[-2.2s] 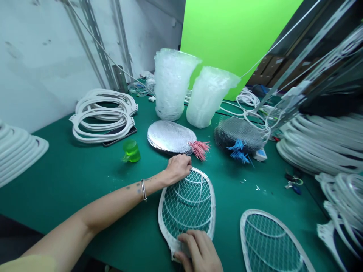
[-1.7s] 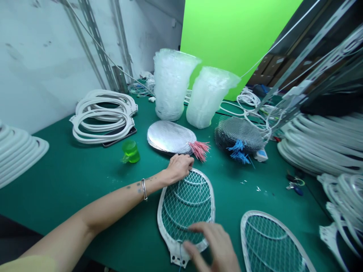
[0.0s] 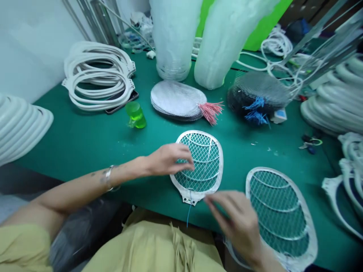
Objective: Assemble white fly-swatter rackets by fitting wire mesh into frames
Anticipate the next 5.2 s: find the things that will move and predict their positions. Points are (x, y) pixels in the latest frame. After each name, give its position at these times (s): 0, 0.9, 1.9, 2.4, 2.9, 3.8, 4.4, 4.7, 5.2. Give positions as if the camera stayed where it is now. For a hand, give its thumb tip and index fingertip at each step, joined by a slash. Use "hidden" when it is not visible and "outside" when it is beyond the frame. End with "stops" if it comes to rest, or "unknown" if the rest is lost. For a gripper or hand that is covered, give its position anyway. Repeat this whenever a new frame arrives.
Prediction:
silver oval mesh with red wire: (178, 98) (178, 98) (178, 98) (178, 98) (179, 99) (179, 99) (177, 96) (200, 83) (208, 173)
left hand: (194, 166)/(194, 163) (180, 190)/(185, 191) (173, 190)/(189, 189) (192, 160)/(193, 145) (189, 97)/(183, 90) (194, 101)/(184, 88) (194, 96)/(183, 84) (187, 85)/(199, 76) (188, 184)/(213, 180)
right hand: (209, 196)/(206, 191) (194, 213)/(187, 208) (194, 192)/(200, 191) (217, 197)/(218, 170) (200, 103)/(201, 105) (202, 95)/(206, 94) (194, 85)/(196, 90) (219, 92)/(215, 95) (221, 202)/(219, 198)

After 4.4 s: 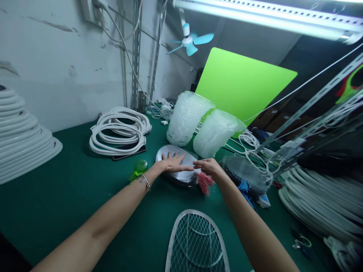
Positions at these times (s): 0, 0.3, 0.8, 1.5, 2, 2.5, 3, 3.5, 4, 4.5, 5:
silver oval mesh with red wire: (179, 162) (200, 162) (198, 269) (187, 253) (188, 253) (188, 248) stops
left hand: (194, 169)/(185, 154) (191, 164)/(200, 159) outside (178, 235)/(184, 213) (201, 255)/(199, 223) (200, 260)/(199, 224) (195, 256)/(199, 224) (193, 256)/(199, 226) outside outside outside
right hand: (195, 159)/(195, 162) (214, 176)/(211, 176) outside outside outside outside outside/(194, 245) outside/(196, 240) outside/(174, 249) outside/(175, 248) outside/(174, 248)

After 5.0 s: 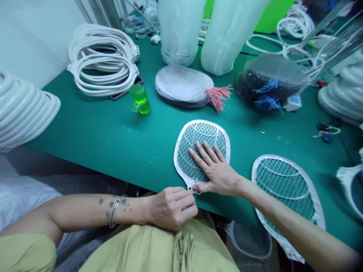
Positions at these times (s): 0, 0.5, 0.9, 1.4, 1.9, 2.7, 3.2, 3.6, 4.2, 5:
white racket frame half with mesh and blue wire: (287, 196) (287, 196) (287, 196) hidden hidden (206, 157) (203, 154) stops
left hand: (193, 207)/(191, 210) (200, 164)/(208, 160) (213, 159)/(217, 142) (216, 165)/(219, 144) (252, 113)/(242, 113) (188, 124)/(191, 128) (184, 124)/(184, 130) (184, 127)/(182, 133) (182, 128)/(179, 135) (180, 134)/(176, 141)
right hand: (192, 186)/(190, 151) (193, 188)/(191, 152) (242, 182)/(244, 164) unknown

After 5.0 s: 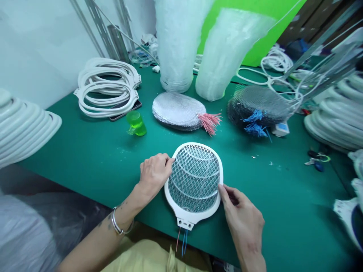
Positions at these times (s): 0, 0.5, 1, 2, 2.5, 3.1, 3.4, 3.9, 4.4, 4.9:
small green glue bottle: (136, 124) (136, 124) (136, 124) (136, 124) (136, 124) (135, 121) (163, 182) (167, 210) (169, 213) (158, 179)
left hand: (172, 159)/(168, 165) (171, 160)/(166, 167) (169, 162)/(166, 169) (171, 176)/(180, 161) (172, 195)/(180, 160) (145, 128)/(133, 105) (167, 192)/(167, 157) (177, 233)/(187, 203) (170, 230)/(178, 201) (165, 189)/(168, 162)
right hand: (222, 185)/(222, 189) (222, 188)/(222, 190) (222, 190)/(222, 191) (216, 194)/(216, 172) (198, 209)/(213, 173) (197, 214)/(214, 173) (194, 216)/(213, 172) stops

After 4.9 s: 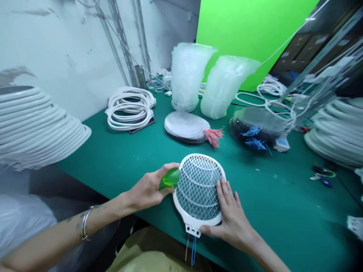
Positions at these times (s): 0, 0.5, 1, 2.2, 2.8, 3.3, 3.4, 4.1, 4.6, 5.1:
white racket frame half with mesh and blue wire: (199, 190) (199, 190) (199, 190) (199, 190) (199, 190) (208, 177) (209, 175) (217, 164) (228, 160) (231, 164)
white racket frame half with mesh and blue wire: (199, 188) (199, 188) (199, 188) (199, 188) (199, 188) (208, 173) (209, 172) (217, 161) (227, 158) (230, 161)
silver oval mesh with red wire: (199, 188) (199, 188) (199, 188) (199, 188) (199, 188) (208, 173) (209, 172) hidden hidden hidden
small green glue bottle: (170, 179) (190, 145) (227, 154) (209, 220) (142, 141) stops
left hand: (175, 188)/(179, 165) (196, 155)/(196, 135) (228, 166)/(239, 146) (205, 243)/(225, 218) (151, 147)/(142, 128) (186, 186)/(194, 181) (191, 181)/(198, 177) (230, 169)/(234, 165) (256, 160)/(255, 157) (260, 165)/(262, 165)
right hand: (201, 224)/(219, 181) (202, 228)/(218, 182) (201, 229)/(218, 181) (219, 210)/(215, 182) (216, 224)/(208, 206) (228, 211)/(223, 195) (222, 206)/(224, 184) (240, 176)/(236, 167) (267, 169)/(260, 157) (271, 166)/(262, 162)

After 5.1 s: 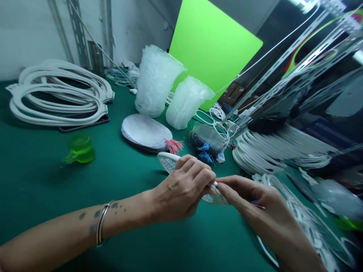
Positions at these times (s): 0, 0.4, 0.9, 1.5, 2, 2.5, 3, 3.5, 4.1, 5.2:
white racket frame half with mesh and blue wire: (187, 179) (187, 180) (188, 181) (188, 183) (186, 188) (187, 184) (187, 180) (191, 180) (192, 182) (182, 173)
white racket frame half with mesh and blue wire: (187, 177) (187, 177) (188, 178) (188, 180) (186, 185) (187, 182) (187, 177) (191, 178) (192, 179) (182, 171)
left hand: (211, 187)/(212, 187) (216, 192)/(214, 190) (213, 194)/(213, 195) (215, 201)/(215, 201) (213, 217)/(216, 215) (224, 217)/(225, 209) (215, 198)/(219, 199) (226, 194)/(224, 194) (213, 201)/(224, 203) (209, 177)/(212, 178)
right hand: (218, 188)/(211, 181) (222, 192)/(213, 187) (223, 197)/(213, 188) (223, 200)/(214, 196) (222, 216)/(210, 209) (227, 222)/(219, 209) (226, 209)/(222, 199) (236, 202)/(223, 191) (230, 207)/(241, 223) (213, 184)/(216, 179)

